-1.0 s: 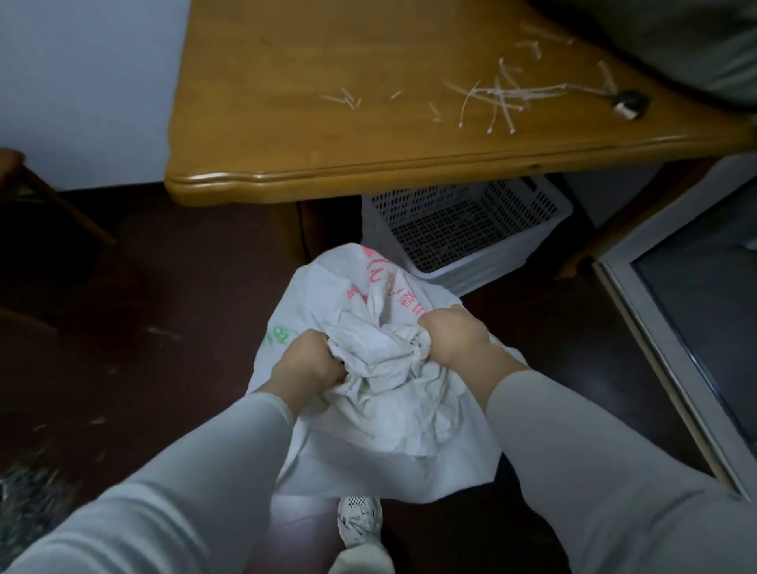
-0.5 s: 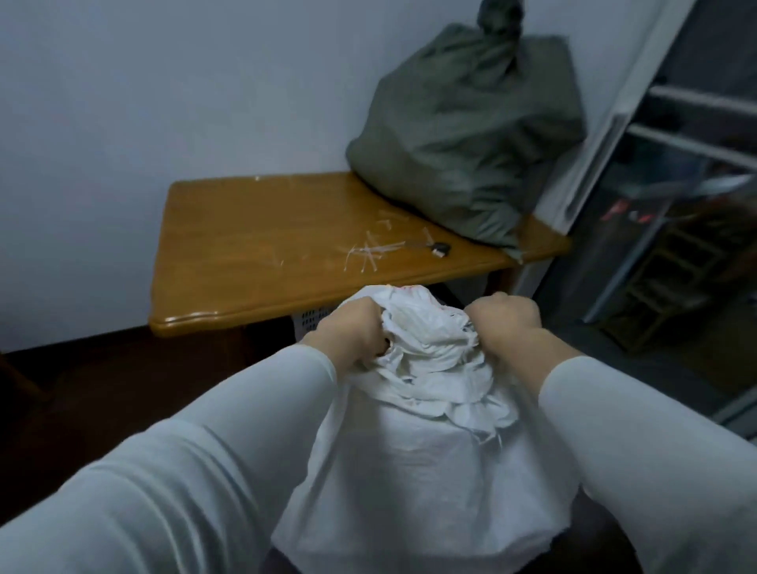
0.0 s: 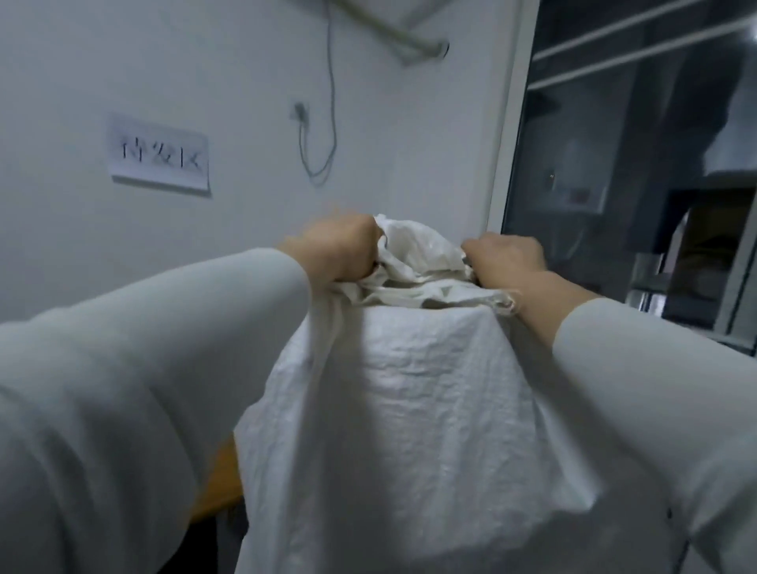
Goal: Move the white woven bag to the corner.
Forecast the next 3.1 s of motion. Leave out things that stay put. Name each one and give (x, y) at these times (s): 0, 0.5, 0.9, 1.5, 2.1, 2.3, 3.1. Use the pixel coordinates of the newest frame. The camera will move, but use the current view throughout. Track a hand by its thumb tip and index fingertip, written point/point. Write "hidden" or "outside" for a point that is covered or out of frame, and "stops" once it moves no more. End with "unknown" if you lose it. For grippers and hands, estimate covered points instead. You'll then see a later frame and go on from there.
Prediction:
white woven bag: (426, 420) (280, 258) (196, 230) (204, 229) (225, 263) (222, 268) (218, 272)
left hand: (381, 256)/(370, 258) (240, 104)/(228, 104) (164, 111)/(163, 111) (179, 150)/(179, 150) (200, 207)/(198, 199) (217, 203)/(192, 184) (220, 266)/(213, 234)
right hand: (470, 257)/(468, 251) (334, 132)/(340, 128) (253, 140)/(259, 136) (234, 164)/(238, 157) (251, 212)/(251, 204) (245, 225)/(252, 219) (228, 270)/(231, 241)

